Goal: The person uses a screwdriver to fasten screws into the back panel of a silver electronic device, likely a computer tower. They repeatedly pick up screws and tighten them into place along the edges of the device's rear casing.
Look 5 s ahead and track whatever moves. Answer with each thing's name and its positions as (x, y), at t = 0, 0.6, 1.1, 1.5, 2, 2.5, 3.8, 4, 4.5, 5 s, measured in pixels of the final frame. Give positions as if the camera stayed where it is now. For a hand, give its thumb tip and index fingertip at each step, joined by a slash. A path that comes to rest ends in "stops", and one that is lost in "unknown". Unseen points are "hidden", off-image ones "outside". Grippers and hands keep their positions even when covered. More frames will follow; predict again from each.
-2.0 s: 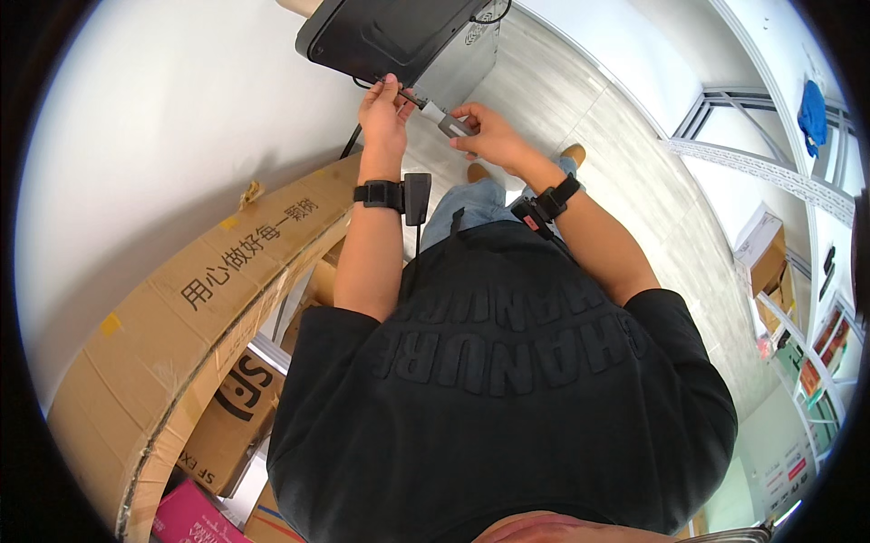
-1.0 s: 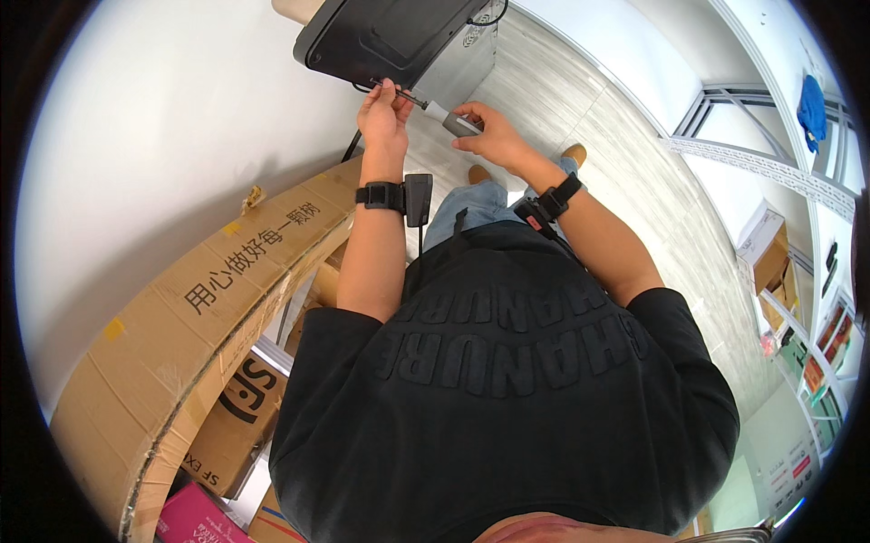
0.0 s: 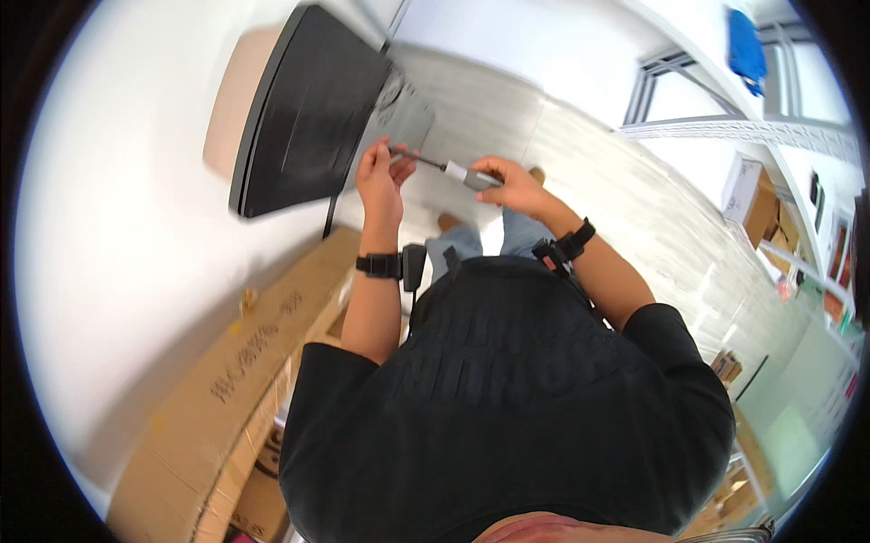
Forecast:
gray and white screwdriver: (453, 170) (635, 75) (634, 13) (635, 13) (509, 48) (402, 192) (383, 208) stops
small metal screw: (387, 148) hidden hidden hidden outside outside hidden hidden hidden hidden
left hand: (379, 146)/(387, 138) outside outside outside (439, 46)/(445, 42) (354, 195)/(358, 184) (344, 196)/(349, 192) (344, 196)/(348, 192) (343, 195)/(348, 191) (354, 194)/(350, 194)
right hand: (478, 197)/(469, 174) (647, 109)/(642, 93) (640, 37)/(639, 30) (644, 35)/(641, 28) (542, 58)/(528, 53) (422, 190)/(421, 188) (403, 208)/(401, 215) (405, 207)/(401, 215) (405, 206)/(399, 215) (399, 225)/(402, 209)

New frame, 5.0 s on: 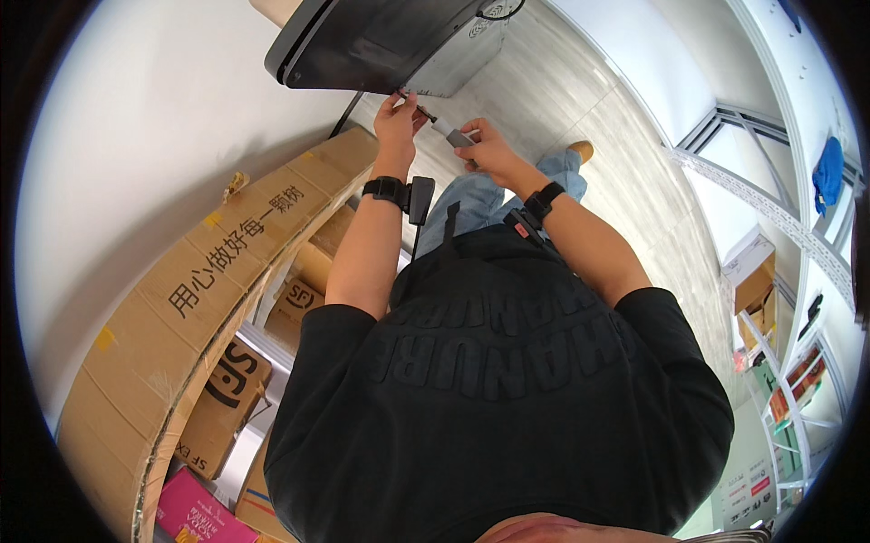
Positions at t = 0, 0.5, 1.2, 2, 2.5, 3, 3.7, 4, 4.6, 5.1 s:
gray and white screwdriver: (440, 125) (437, 128) (440, 124) (439, 125) (438, 125) (439, 125) (441, 124) (440, 123) (443, 123) (489, 130)
small metal screw: hidden hidden hidden (396, 90) (396, 90) (396, 90) hidden hidden hidden (434, 89)
left hand: (413, 96)/(406, 94) (405, 98)/(404, 93) (405, 95)/(401, 93) (404, 97)/(404, 92) (407, 94)/(404, 93) (402, 96)/(403, 92) (405, 92)/(403, 91) (407, 89)/(404, 92) (407, 91)/(405, 92) (430, 86)/(437, 83)
right hand: (455, 150)/(462, 132) (454, 140)/(450, 143) (455, 141)/(455, 131) (454, 152)/(456, 131) (450, 148)/(455, 126) (457, 141)/(452, 141) (453, 143)/(453, 135) (451, 153)/(460, 127) (455, 144)/(457, 131) (502, 151)/(501, 137)

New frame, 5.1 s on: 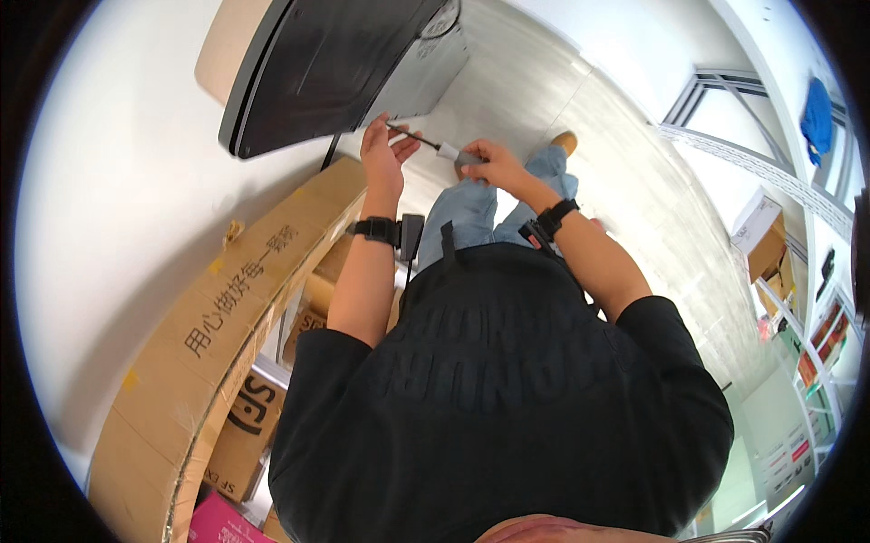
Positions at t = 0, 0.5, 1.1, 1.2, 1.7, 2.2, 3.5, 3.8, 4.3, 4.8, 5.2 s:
gray and white screwdriver: (446, 151) (650, 87) (725, 73) (731, 75) (730, 45) (577, 55) (492, 35) stops
small metal screw: (386, 124) (611, 17) outside outside outside hidden hidden hidden hidden hidden hidden
left hand: (381, 122)/(389, 116) (603, 8)/(607, 11) outside outside outside (524, 25)/(525, 19) (452, 10)/outside (452, 8)/outside (451, 8)/outside (466, 8)/outside (463, 9)/outside
right hand: (462, 169)/(461, 155) (658, 111)/(649, 101) (732, 95)/(726, 86) (737, 98)/(731, 90) (741, 69)/(732, 60) (601, 68)/(590, 67) (516, 50)/(499, 36) (517, 45)/(497, 35) (517, 44)/(498, 34) (505, 55)/(494, 38) (502, 55)/(489, 37)

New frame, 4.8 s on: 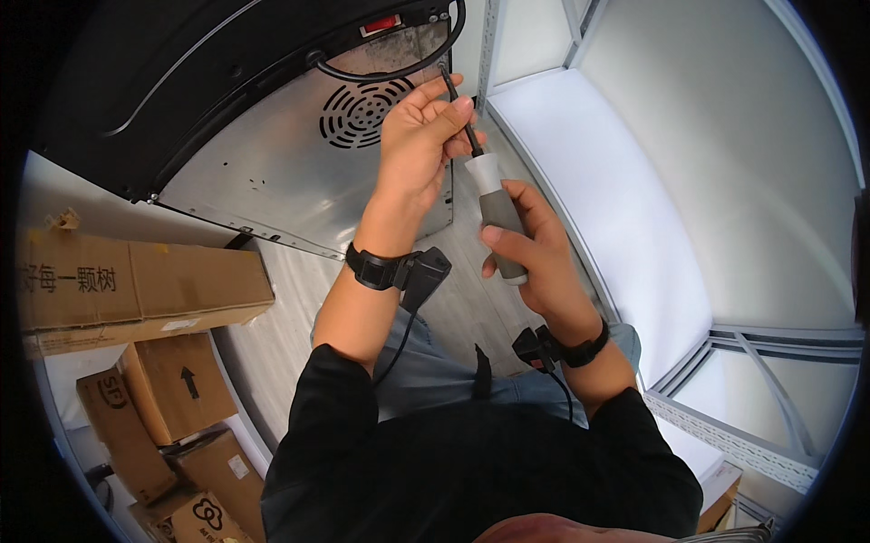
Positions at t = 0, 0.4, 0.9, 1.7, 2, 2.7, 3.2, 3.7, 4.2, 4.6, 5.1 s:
gray and white screwdriver: (483, 168) (475, 177) (468, 180) (467, 178) (470, 179) (517, 203) (650, 216) (682, 294) (680, 314) (682, 316) (688, 270)
small metal screw: (442, 65) (445, 64) (445, 65) (440, 67) (438, 67) (478, 120) (612, 158) (648, 218) (667, 257) (676, 280) hidden
left hand: (467, 100)/(460, 84) (461, 102)/(463, 85) (465, 111)/(461, 89) (461, 106)/(458, 91) (462, 101)/(459, 93) (480, 113)/(491, 117) (612, 151)/(615, 153) (652, 226)/(652, 227) (672, 276)/(669, 274) (675, 280)/(675, 275) (674, 217)/(673, 222)
right hand: (486, 231)/(486, 190) (481, 229)/(479, 188) (488, 225)/(460, 198) (469, 231)/(472, 192) (463, 233)/(475, 193) (522, 247)/(521, 219) (666, 232)/(659, 230) (692, 309)/(684, 306) (680, 328)/(675, 325) (680, 331)/(676, 327) (691, 291)/(687, 285)

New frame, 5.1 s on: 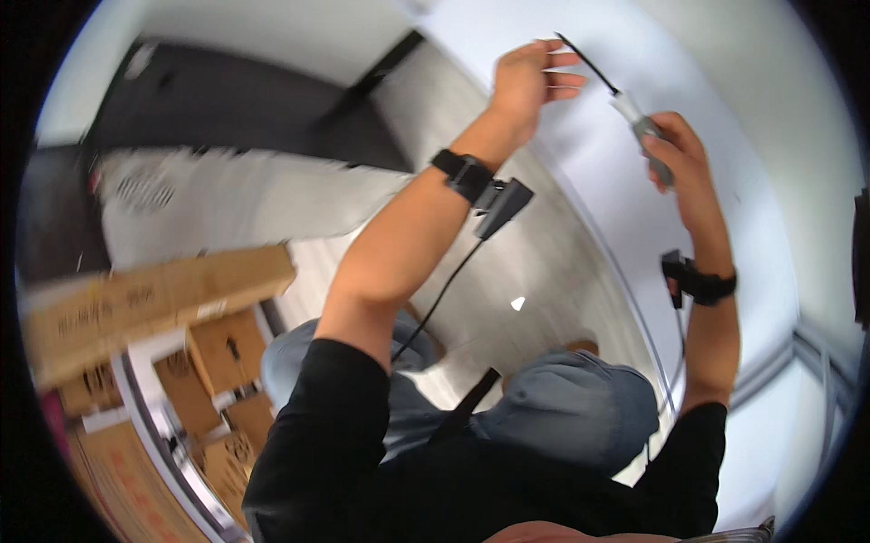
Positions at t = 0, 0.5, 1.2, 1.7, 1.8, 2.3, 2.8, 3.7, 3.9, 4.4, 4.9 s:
gray and white screwdriver: (624, 105) (283, 157) (232, 188) (221, 180) (224, 185) (242, 197) (257, 196) (260, 195) (250, 202) (259, 198) (253, 205)
small metal screw: hidden (163, 157) (163, 157) (162, 157) (165, 154) (176, 141) (201, 118) (206, 113) (192, 125) (207, 113) (206, 113)
left hand: (538, 44)/(563, 52) (234, 114)/(256, 96) (204, 127)/(221, 112) (203, 128)/(221, 112) (201, 128)/(221, 113) (213, 124)/(229, 106) (212, 125)/(234, 108) (215, 127)/(234, 110) (215, 128)/(232, 110) (218, 134)/(238, 111) (213, 134)/(230, 114)
right hand: (649, 138)/(644, 132) (269, 204)/(296, 159) (210, 235)/(234, 203) (189, 229)/(219, 202) (191, 238)/(227, 197) (218, 251)/(254, 212) (262, 260)/(287, 215) (266, 259)/(290, 216) (251, 258)/(268, 227) (265, 258)/(289, 217) (259, 253)/(279, 215)

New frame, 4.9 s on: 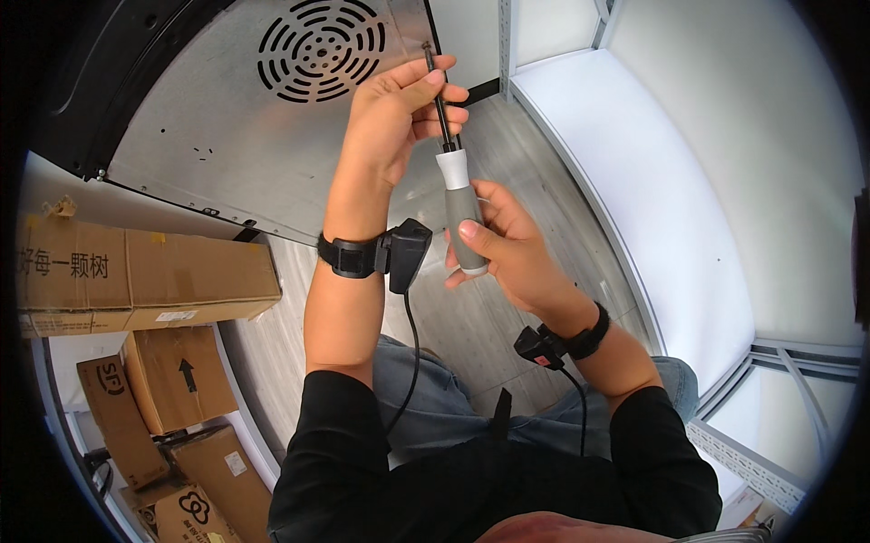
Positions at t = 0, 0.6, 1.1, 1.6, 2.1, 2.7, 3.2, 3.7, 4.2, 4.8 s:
gray and white screwdriver: (453, 167) (454, 166) (463, 165) (452, 166) (463, 166) (464, 165) (454, 167) (455, 169) (462, 164) (482, 175)
small metal screw: (426, 45) (425, 45) (426, 46) (425, 46) (423, 47) (426, 46) (423, 45) (423, 46) (427, 53) (431, 62)
left hand: (441, 72)/(450, 65) (436, 70)/(450, 64) (443, 71)/(452, 65) (440, 67)/(450, 64) (437, 73)/(450, 65) (447, 76)/(451, 65) (442, 74)/(448, 63) (436, 73)/(449, 63) (430, 47)/(452, 64) (432, 59)/(459, 69)
right hand: (463, 219)/(453, 189) (479, 227)/(442, 198) (461, 228)/(457, 194) (459, 231)/(446, 199) (485, 223)/(449, 190) (456, 227)/(452, 194) (453, 232)/(448, 210) (474, 228)/(443, 192) (456, 228)/(458, 208) (482, 240)/(483, 211)

